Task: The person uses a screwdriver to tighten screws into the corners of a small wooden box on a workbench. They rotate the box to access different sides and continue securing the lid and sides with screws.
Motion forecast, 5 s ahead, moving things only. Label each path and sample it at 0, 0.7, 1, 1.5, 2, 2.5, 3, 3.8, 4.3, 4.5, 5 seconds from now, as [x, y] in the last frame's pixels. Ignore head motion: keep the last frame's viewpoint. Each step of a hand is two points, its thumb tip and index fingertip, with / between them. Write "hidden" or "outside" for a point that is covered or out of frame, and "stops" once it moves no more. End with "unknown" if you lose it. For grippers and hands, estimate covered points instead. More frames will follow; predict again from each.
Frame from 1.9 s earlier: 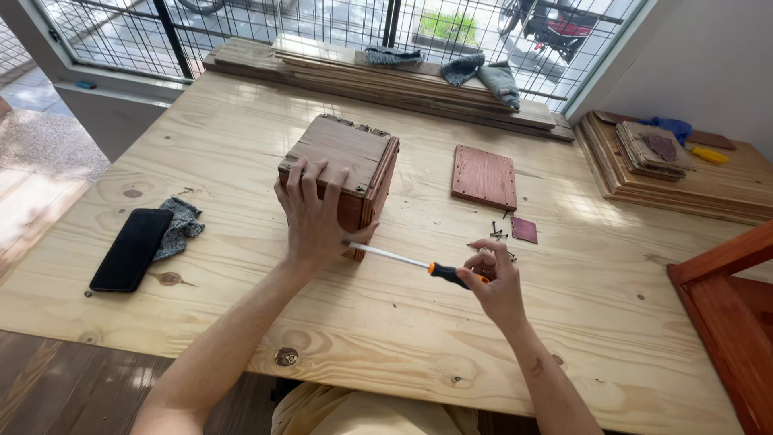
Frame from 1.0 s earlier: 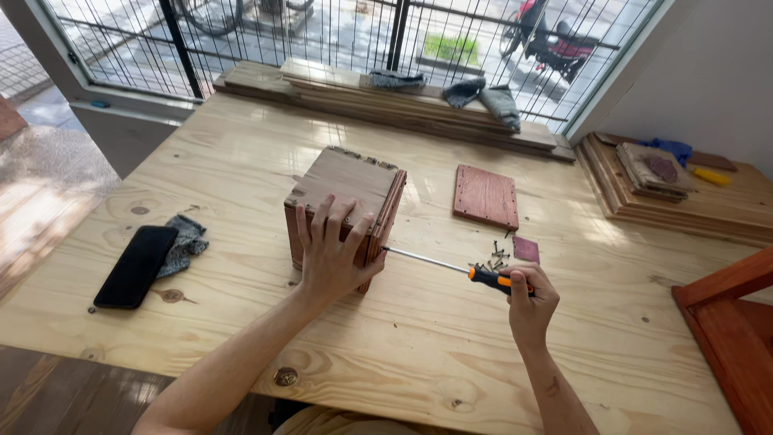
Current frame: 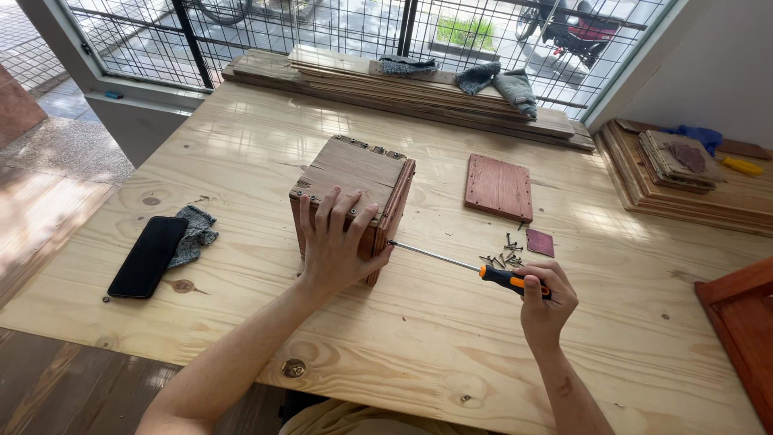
left hand: [391, 243]/[376, 204] [388, 244]/[377, 203] [388, 243]/[376, 203] [388, 243]/[376, 203] [387, 242]/[375, 202] [390, 240]/[373, 206] [389, 239]/[370, 205] [388, 241]/[359, 198] [389, 239]/[365, 202] [389, 239]/[369, 207] [390, 240]/[371, 208]
right hand: [529, 273]/[517, 271] [534, 273]/[522, 270] [532, 265]/[519, 268] [542, 289]/[531, 275] [519, 268]/[523, 261] [529, 263]/[529, 264] [509, 288]/[525, 277] [526, 283]/[537, 266] [529, 276]/[530, 264] stops

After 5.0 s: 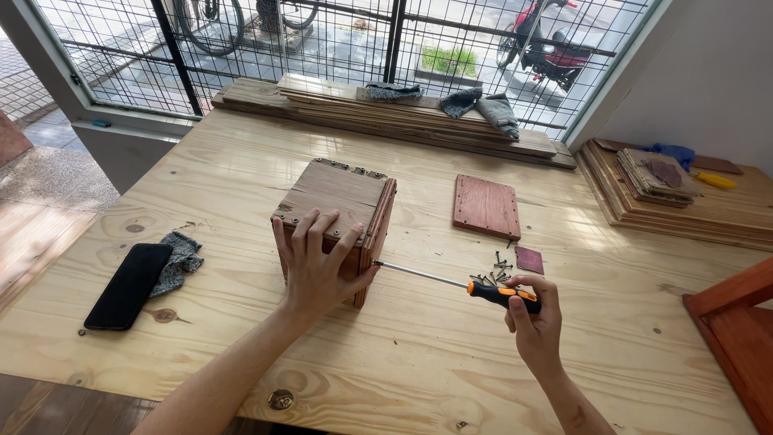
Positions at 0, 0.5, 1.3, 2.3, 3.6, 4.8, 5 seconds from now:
right hand: [515, 295]/[518, 285] [511, 305]/[524, 283] [514, 300]/[520, 286] [507, 306]/[522, 281] [518, 304]/[527, 290] [509, 304]/[518, 288] [504, 311]/[523, 291]

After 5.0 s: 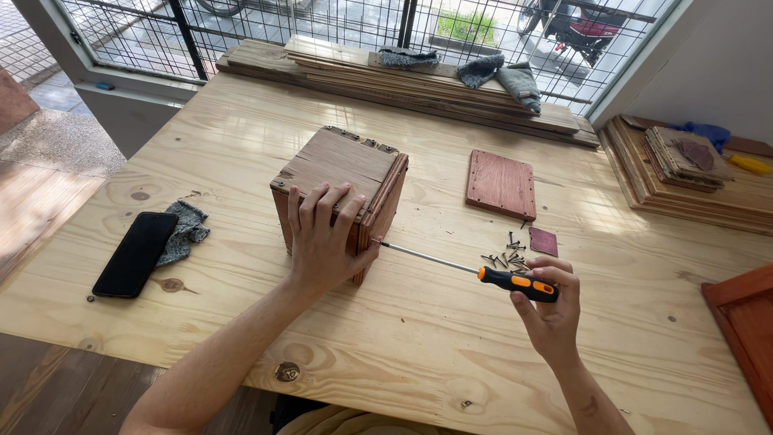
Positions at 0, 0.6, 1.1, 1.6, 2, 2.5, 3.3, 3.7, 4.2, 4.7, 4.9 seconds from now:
black and orange screwdriver: [488, 275] [489, 272] [490, 276] [488, 273] [491, 273] [491, 276] [487, 274] [490, 269] [499, 264] [448, 297] [451, 309]
small dark screw: hidden [384, 242] [384, 242] [384, 242] [384, 242] [389, 242] [386, 241] [390, 242] [391, 243] [474, 259] [496, 263]
left hand: [378, 234]/[359, 200] [378, 230]/[359, 197] [380, 241]/[351, 191] [376, 237]/[346, 190] [380, 237]/[356, 198] [377, 238]/[379, 238] [376, 239]/[375, 236] [371, 238]/[378, 241] [375, 237]/[377, 239] [471, 252]/[477, 253] [495, 257]/[494, 257]
right hand: [517, 293]/[539, 274] [520, 292]/[535, 271] [515, 294]/[535, 275] [527, 281]/[534, 276] [522, 293]/[546, 274] [528, 290]/[546, 279] [527, 282]/[535, 269] [517, 283]/[532, 267] [530, 273]/[545, 258] [464, 309]/[468, 282] [463, 327]/[460, 307]

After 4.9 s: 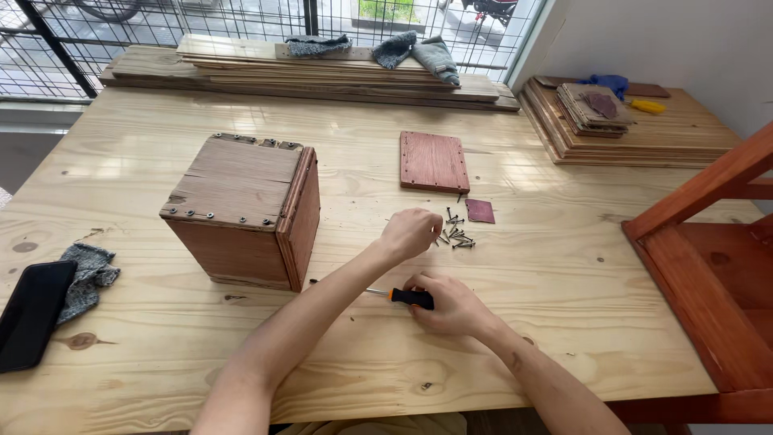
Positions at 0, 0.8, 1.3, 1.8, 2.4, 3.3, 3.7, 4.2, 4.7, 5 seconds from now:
small wooden box: [244, 211] [244, 211] [244, 211] [243, 227] [273, 215] [272, 214] [276, 213] [270, 220] [264, 217] [263, 217]
black and orange screwdriver: [397, 295] [402, 294] [400, 292] [421, 268] [423, 268] [420, 275] [421, 269] [427, 261] stops
left hand: [434, 235]/[434, 235] [446, 223]/[447, 219] [264, 129]/[193, 102] [229, 221]/[177, 174] [266, 259]/[204, 216] [326, 257]/[303, 221] [282, 229]/[250, 194] [277, 226]/[235, 208] [317, 254]/[307, 221] [317, 258]/[307, 222]
right hand: [412, 311]/[407, 291] [417, 311]/[412, 290] [413, 306]/[409, 294] [435, 280]/[427, 266] [435, 279]/[432, 258] [439, 269]/[425, 275] [438, 278]/[437, 265] [463, 251]/[455, 237] [468, 275]/[473, 251] [467, 270]/[465, 251]

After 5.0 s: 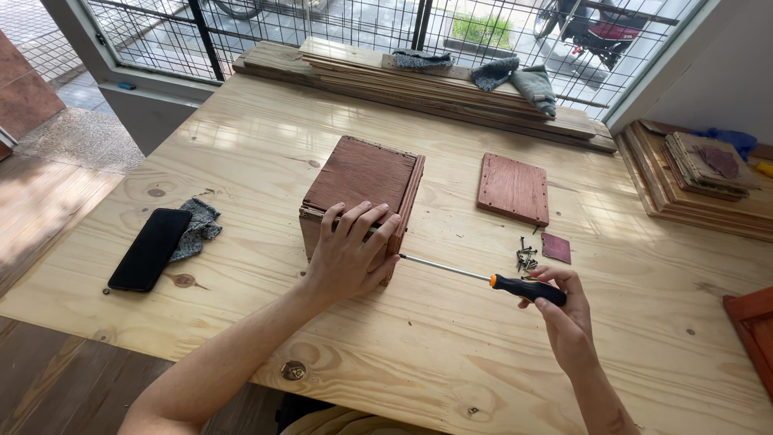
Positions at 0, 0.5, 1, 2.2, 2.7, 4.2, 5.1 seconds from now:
black and orange screwdriver: [499, 283] [500, 286] [500, 284] [501, 286] [502, 285] [475, 319] [479, 307]
left hand: [397, 255]/[396, 219] [396, 256]/[396, 218] [395, 254]/[405, 226] [394, 252]/[405, 227] [395, 252]/[405, 228] [525, 271]/[527, 268] [398, 190]/[354, 137]
right hand: [540, 302]/[542, 282] [550, 291]/[547, 283] [549, 288]/[545, 278] [546, 287]/[545, 276] [542, 294]/[551, 280] [487, 331]/[485, 319] [490, 321]/[489, 304]

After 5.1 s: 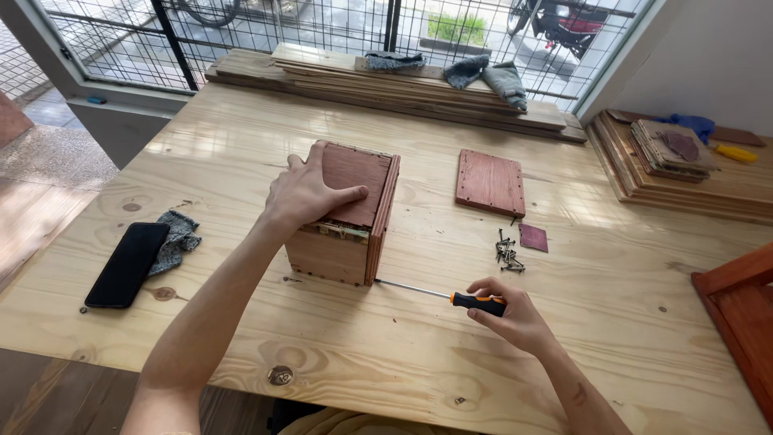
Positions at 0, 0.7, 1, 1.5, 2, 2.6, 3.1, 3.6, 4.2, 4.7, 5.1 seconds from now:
black and orange screwdriver: [459, 300] [474, 287] [468, 291] [477, 290] [480, 291] [473, 309] [477, 299] [506, 274] [485, 278] stops
left hand: [370, 189]/[324, 140] [332, 226]/[260, 181] [334, 239]/[275, 194] [373, 256]/[359, 214] [386, 277]/[383, 268] [446, 288]/[439, 290] [449, 289]/[460, 290] [394, 245]/[391, 205] [382, 243]/[383, 205] stops
right hand: [470, 312]/[468, 296] [486, 291]/[489, 278] [481, 295]/[484, 284] [489, 293]/[494, 282] [495, 294]/[499, 283] [485, 329]/[486, 311] [494, 317]/[486, 291] [518, 293]/[530, 268] [496, 293]/[502, 272] [495, 306]/[501, 288] [507, 291]/[500, 277]

